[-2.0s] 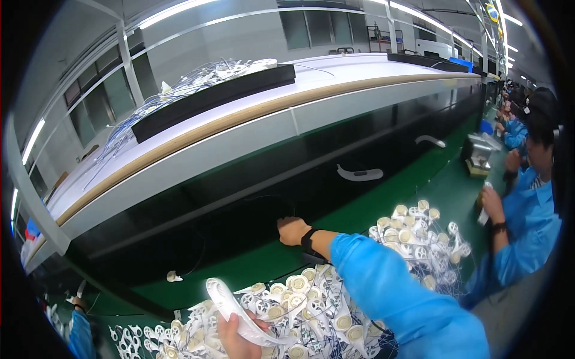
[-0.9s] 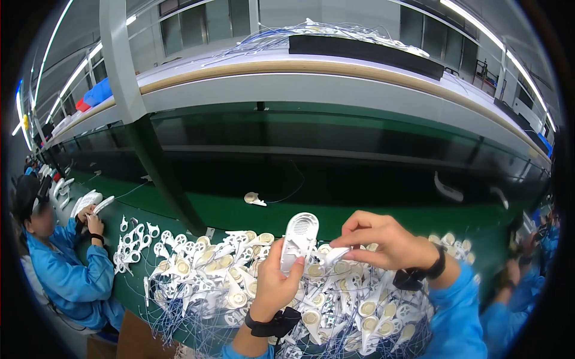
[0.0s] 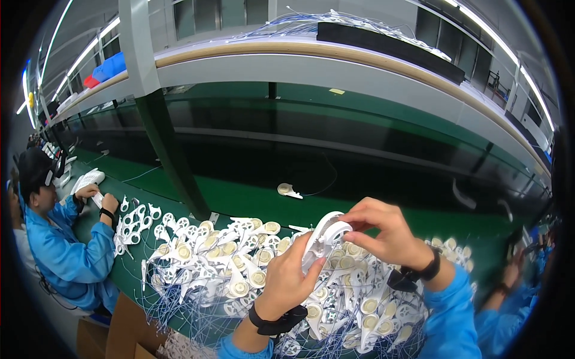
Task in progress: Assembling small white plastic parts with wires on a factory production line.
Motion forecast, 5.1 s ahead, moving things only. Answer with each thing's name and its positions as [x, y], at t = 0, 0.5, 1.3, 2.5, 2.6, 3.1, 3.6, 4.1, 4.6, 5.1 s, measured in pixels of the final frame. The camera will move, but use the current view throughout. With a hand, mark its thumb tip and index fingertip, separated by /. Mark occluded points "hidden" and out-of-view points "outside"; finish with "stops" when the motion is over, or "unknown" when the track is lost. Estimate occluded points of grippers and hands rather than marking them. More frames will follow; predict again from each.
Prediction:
curved white plastic housing: [318, 241] [319, 242] [322, 247] [321, 253] [323, 255] [353, 162] [353, 212] stops
white wired speaker insert: [335, 234] [336, 235] [339, 233] [332, 246] [330, 248] hidden hidden hidden hidden hidden
white wired speaker insert: [287, 190] [287, 190] [287, 190] [287, 190] [287, 190] hidden hidden hidden hidden [400, 218]
left hand: [323, 260]/[314, 234] [324, 258]/[317, 235] [327, 262]/[322, 239] [325, 267]/[318, 256] [324, 269]/[317, 259] [297, 261]/[252, 211] [294, 249]/[278, 227] [312, 253]/[301, 235] [325, 254]/[316, 237] [333, 258]/[325, 240]
right hand: [345, 240]/[339, 220] [346, 237]/[341, 220] [336, 245]/[336, 221] [328, 257]/[329, 243] [328, 259]/[328, 250] [375, 175]/[367, 191] [384, 208]/[384, 196] [395, 216]/[403, 205] [406, 211]/[412, 201] [406, 214]/[407, 193]

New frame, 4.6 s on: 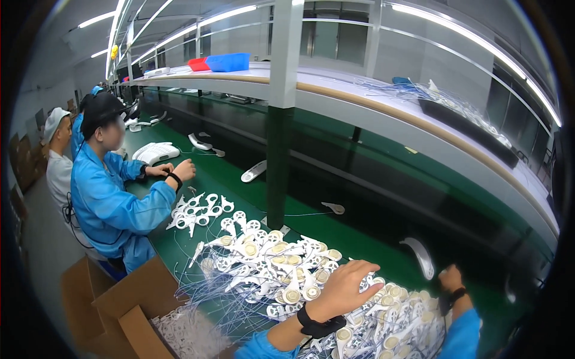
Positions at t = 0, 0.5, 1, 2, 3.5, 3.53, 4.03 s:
white wired speaker insert: hidden [443, 268] [422, 300] [487, 293] stops
left hand: [381, 283]/[377, 268] [386, 288]/[382, 273] [394, 316]/[401, 289] [386, 295]/[384, 293] [378, 281]/[376, 281] [378, 281]/[375, 281] [378, 301]/[370, 301]
right hand: [442, 275]/[449, 267] [447, 269]/[452, 252] [425, 311]/[432, 285] [493, 307]/[498, 287] [494, 308]/[501, 282] [493, 309]/[501, 283] [496, 304]/[496, 286]

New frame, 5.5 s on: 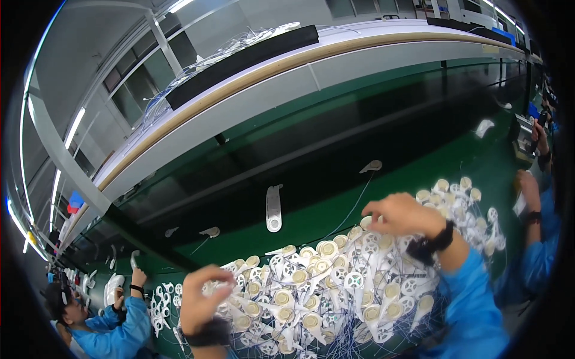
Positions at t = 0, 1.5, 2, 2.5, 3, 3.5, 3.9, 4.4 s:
white wired speaker insert: [374, 166] [389, 166] [358, 119] [345, 197] [315, 250] [315, 246] [318, 245] [324, 252]
curved white plastic housing: [274, 208] [244, 210] [256, 253] [245, 251] [301, 251] [304, 256] [306, 259] [310, 267]
left hand: [233, 282]/[232, 278] [201, 223]/[206, 211] [214, 252]/[229, 239] [242, 252]/[237, 236] [298, 273]/[291, 244] [310, 278]/[302, 252] [315, 275]/[306, 260] [319, 281]/[311, 266]
right hand: [370, 227]/[367, 215] [395, 173]/[394, 170] [354, 129]/[354, 127] [359, 199]/[349, 180] [334, 247]/[329, 233] [328, 250]/[325, 235] [326, 252]/[326, 228] [323, 261]/[319, 242]

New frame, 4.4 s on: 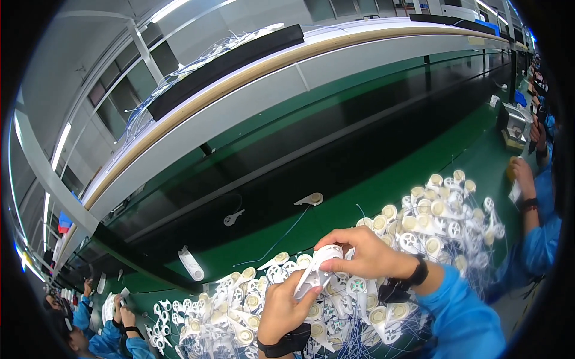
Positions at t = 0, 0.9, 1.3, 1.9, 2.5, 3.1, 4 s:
white wired speaker insert: [325, 260] [305, 265] hidden hidden hidden hidden hidden
curved white plastic housing: [311, 275] [293, 278] [362, 135] [423, 152] stops
white wired speaker insert: [313, 199] [313, 199] [313, 199] [313, 199] [312, 175] [308, 183] hidden
white wired speaker insert: [231, 219] [231, 219] [231, 219] [231, 219] [231, 219] [264, 182] [336, 192]
curved white plastic housing: [190, 264] [190, 264] [190, 264] [190, 264] [190, 264] [231, 220] hidden
left hand: [320, 288]/[311, 273] [316, 285]/[298, 270] [277, 278]/[239, 252] [273, 255]/[261, 244] [240, 265]/[237, 242] [255, 246]/[263, 232] [254, 259]/[239, 253]
right hand: [323, 268]/[317, 249] [298, 273]/[309, 266] [389, 126]/[390, 144] [376, 167]/[377, 164] [337, 184]/[332, 178] [322, 198]/[316, 185] [387, 178]/[388, 161]

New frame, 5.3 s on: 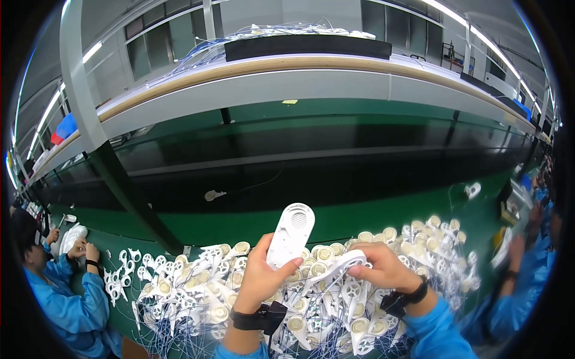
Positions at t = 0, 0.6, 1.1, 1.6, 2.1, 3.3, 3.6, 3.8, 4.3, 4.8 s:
white wired speaker insert: [349, 262] [387, 232] [385, 227] [381, 227] [393, 230] [376, 257] [383, 257] [402, 240] hidden hidden
curved white plastic housing: [290, 236] [363, 238] [359, 245] [353, 246] [370, 247] [369, 262] [374, 263] [388, 252] [409, 192] [505, 179]
left hand: [301, 260]/[289, 240] [325, 282]/[318, 252] [330, 280]/[323, 258] [330, 277]/[321, 260] [334, 283]/[327, 266] [338, 289]/[329, 272] [340, 289]/[330, 271] [346, 292]/[323, 252] [283, 270]/[277, 244] [269, 249]/[268, 241]
right hand: [346, 277]/[339, 264] [358, 259]/[357, 244] [353, 255]/[357, 242] [352, 255]/[358, 239] [350, 262]/[349, 244] [332, 281]/[333, 263] [336, 281]/[335, 263] [344, 264]/[341, 251] [418, 184]/[415, 195] [402, 188]/[403, 188]

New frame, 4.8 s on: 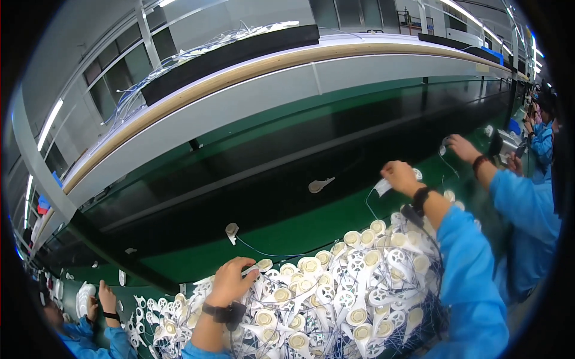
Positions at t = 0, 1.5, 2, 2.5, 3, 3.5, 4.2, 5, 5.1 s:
white wired speaker insert: [317, 186] [340, 192] [326, 256] [415, 303] [440, 284] [440, 277] [424, 272] [390, 249] [390, 248]
white wired speaker insert: hidden hidden hidden [221, 302] [144, 259] [72, 333] hidden hidden hidden
curved white plastic housing: [122, 277] [122, 277] [122, 277] [122, 277] [122, 277] [122, 277] [122, 277] [197, 239] [198, 236]
left hand: [256, 272]/[253, 264] [183, 281]/[184, 280] [230, 313]/[214, 300] [231, 309]/[219, 296] [148, 277]/[143, 269] unknown
right hand: [383, 172]/[384, 173] [339, 202]/[333, 174] [328, 268]/[318, 224] [394, 322]/[404, 265] [412, 315]/[426, 252] [413, 309]/[424, 244] [404, 307]/[408, 235] [379, 276]/[379, 224] [378, 275]/[377, 224]

